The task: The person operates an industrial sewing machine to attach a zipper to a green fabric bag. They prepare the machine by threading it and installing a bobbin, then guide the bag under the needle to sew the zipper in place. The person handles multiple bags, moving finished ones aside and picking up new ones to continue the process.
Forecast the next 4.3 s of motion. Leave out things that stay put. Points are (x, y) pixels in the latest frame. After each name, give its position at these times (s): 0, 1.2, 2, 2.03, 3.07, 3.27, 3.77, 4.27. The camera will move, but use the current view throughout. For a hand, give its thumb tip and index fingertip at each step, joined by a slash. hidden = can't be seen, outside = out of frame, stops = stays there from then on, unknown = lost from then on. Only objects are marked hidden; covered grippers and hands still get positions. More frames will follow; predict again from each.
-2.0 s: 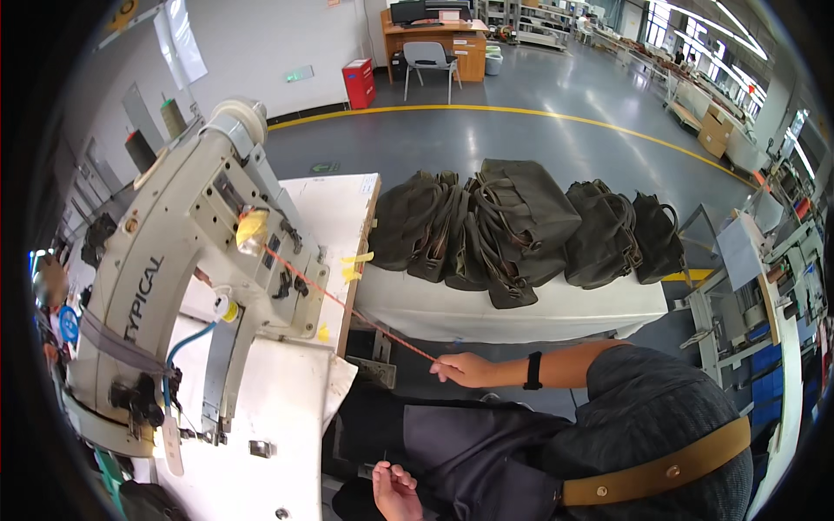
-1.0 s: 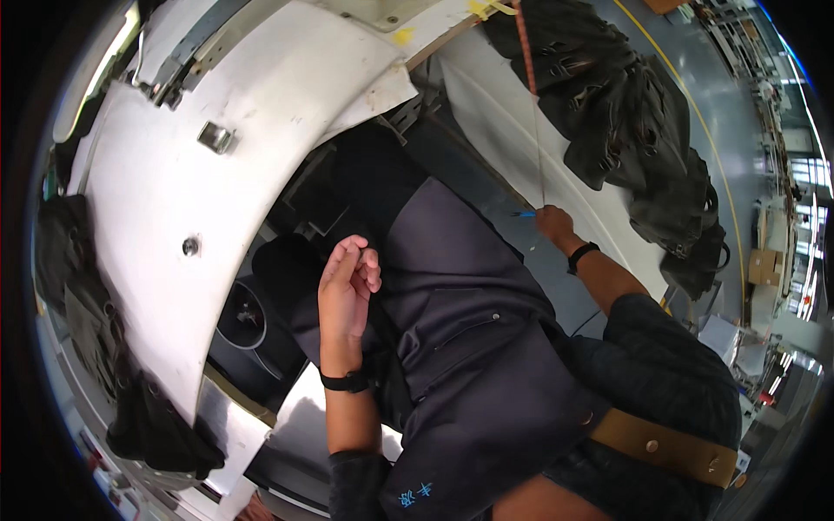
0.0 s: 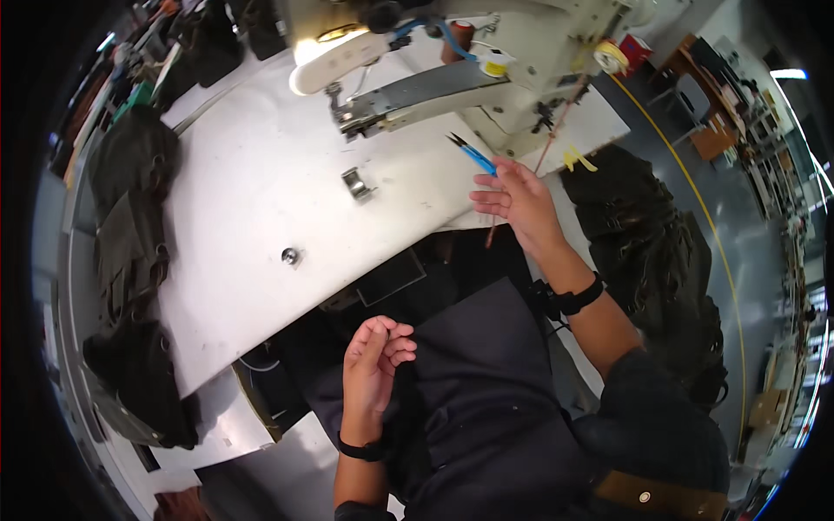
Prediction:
orange tether cord: (541, 156) (559, 149) stops
thread bobbin: hidden (404, 307) (422, 270) (425, 267) (392, 313) (394, 323) hidden hidden
round metal bobbin case: (291, 257) (291, 257) (291, 257) (291, 257) (387, 325) (391, 328) (386, 320) (376, 327)
left hand: (373, 325)/(391, 326) (389, 330)/(386, 320) (371, 318)/(363, 299) (347, 310)/(334, 288) (401, 334)/(391, 299) (404, 337)/(392, 294) (397, 327)/(388, 291) (378, 330)/(380, 309)
right hand: (503, 167)/(492, 162) (423, 293)/(409, 298) (428, 260)/(412, 273) (428, 258)/(411, 270) (404, 318)/(385, 297) (409, 328)/(387, 309) (416, 326)/(392, 308) (415, 305)/(414, 297)

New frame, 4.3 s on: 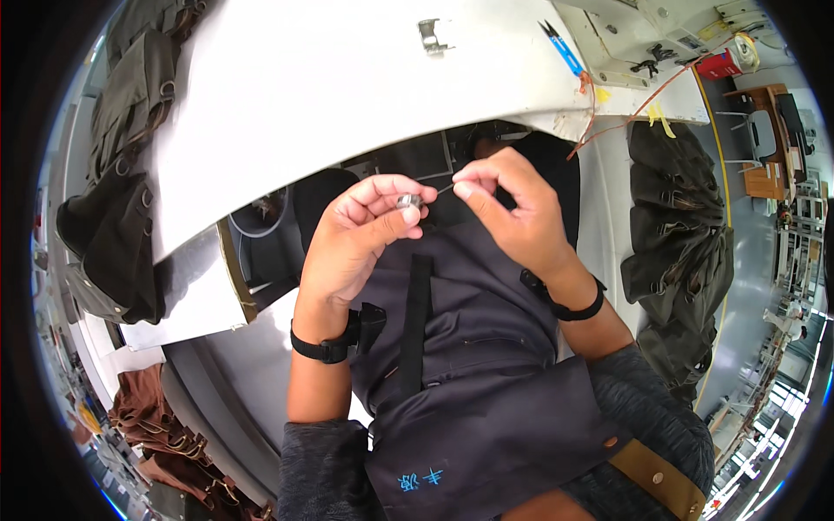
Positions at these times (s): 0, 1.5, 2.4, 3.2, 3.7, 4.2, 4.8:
round metal bobbin case: (409, 202) (349, 167) (418, 170) outside outside outside hidden
left hand: (410, 207)/(418, 183) (333, 165)/(339, 157) (402, 170)/(416, 160) outside outside outside outside
right hand: (464, 189)/(466, 179) (516, 71)/(517, 56) (507, 69)/(508, 58) stops

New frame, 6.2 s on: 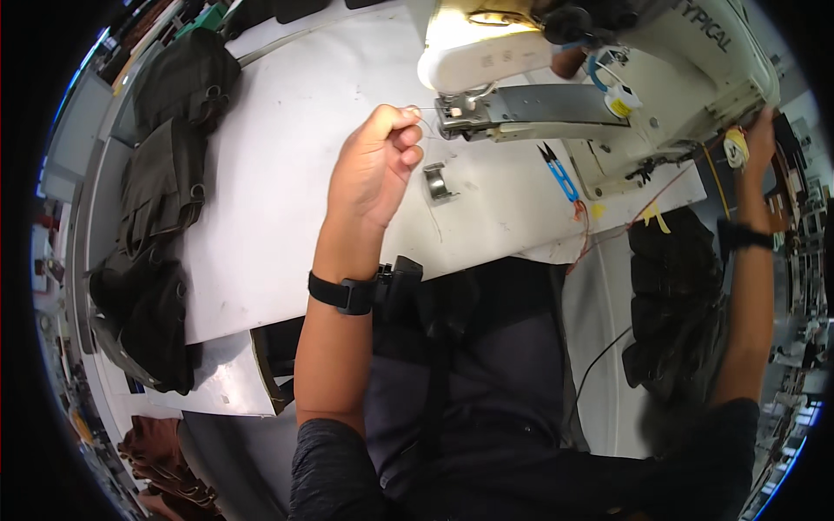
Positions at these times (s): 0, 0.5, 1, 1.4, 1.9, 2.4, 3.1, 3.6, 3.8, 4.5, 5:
curved metal bobbin cover: (438, 182) (438, 182) (438, 182) (438, 182) (438, 182) (438, 182) (438, 182) (434, 184) (439, 180) (431, 125) (432, 116)
thin sewing thread: (427, 113) (434, 108) (440, 103) (445, 99) (426, 136) (437, 216) hidden hidden hidden hidden hidden
left hand: (404, 109)/(402, 115) (391, 118)/(401, 116) (379, 123)/(386, 124) (426, 125)/(416, 125) (412, 159)/(417, 169) (432, 148)/(446, 153) (416, 207)/(414, 162) (428, 201)/(439, 146) (434, 195)/(444, 139) (440, 157)/(440, 82) (441, 147)/(440, 102)

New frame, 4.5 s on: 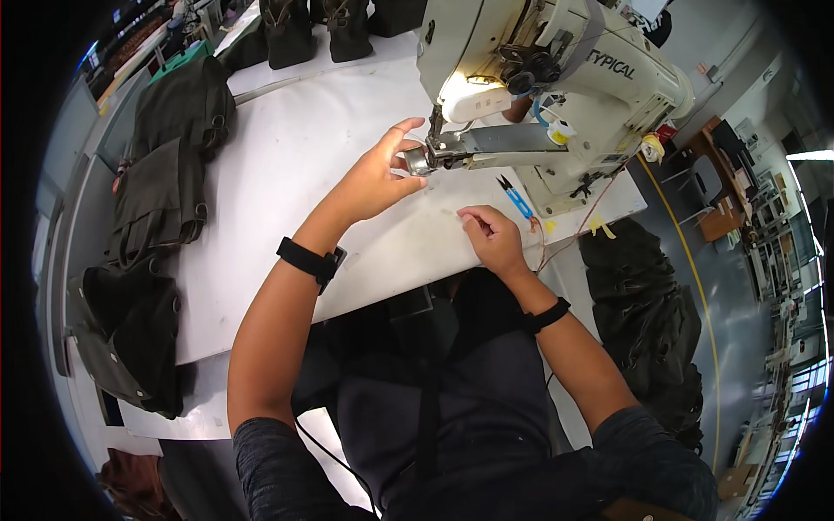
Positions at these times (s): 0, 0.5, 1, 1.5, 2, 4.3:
curved metal bobbin cover: (417, 160) (418, 153) (421, 152) (409, 156) (417, 156) (440, 162)
left hand: (425, 184)/(423, 127) (428, 175)/(423, 143) (431, 176)/(424, 141) (414, 178)/(405, 144) (422, 179)/(409, 130) (201, 312)/(182, 278)

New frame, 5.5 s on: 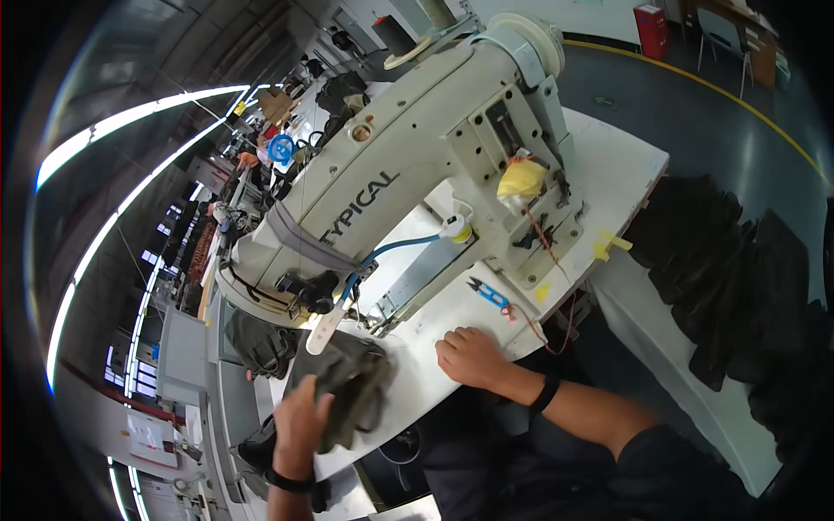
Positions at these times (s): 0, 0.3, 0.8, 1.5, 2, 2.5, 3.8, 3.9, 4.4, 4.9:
green fabric bag: (341, 382) (343, 381) (331, 380) (343, 387) (337, 392) (340, 384) (326, 334) (324, 336) (323, 339) (327, 352)
left hand: (328, 398)/(312, 379) (375, 417)/(352, 397) (363, 414)/(352, 407) (407, 451)/(394, 438) (344, 411)/(364, 384) (346, 405)/(370, 380) (323, 301)/(333, 276) (322, 301)/(332, 276) (317, 319)/(333, 290) (326, 338)/(339, 309)
right hand: (444, 355)/(451, 355) (444, 357)/(450, 358) (389, 379)/(385, 393) (386, 375)/(382, 377) (398, 383)/(386, 383) (406, 382)/(394, 378) (381, 284)/(380, 278) (379, 281)/(379, 274) (371, 289)/(379, 284) (376, 305)/(380, 295)

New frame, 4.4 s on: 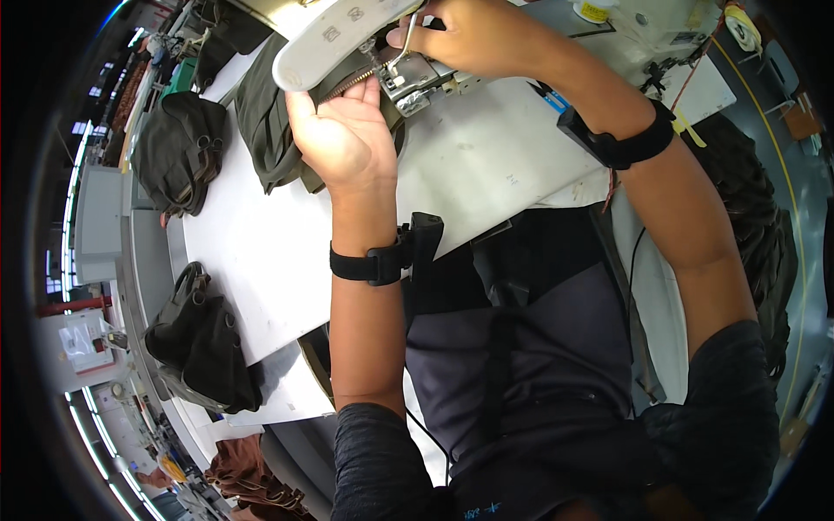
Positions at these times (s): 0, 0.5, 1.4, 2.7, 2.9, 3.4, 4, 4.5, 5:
green fabric bag: (276, 128) (280, 147) (294, 132) (281, 135) (277, 136) (294, 142) (295, 137) (301, 134) (320, 133)
left hand: (279, 80)/(317, 41) (289, 114)/(322, 70) (333, 76)/(369, 44) (337, 73)/(372, 48) (336, 73)/(372, 49) (361, 86)/(391, 99) (360, 94)/(387, 104) (368, 104)/(401, 128) (413, 167)/(411, 175)
right hand: (404, 36)/(412, 39) (403, 64)/(407, 56) (378, 49)/(404, 41) (381, 46)/(388, 52) (381, 59)/(391, 58) (400, 35)/(416, 30) (391, 48)/(410, 32) (403, 52)/(421, 36) (402, 53)/(419, 29)

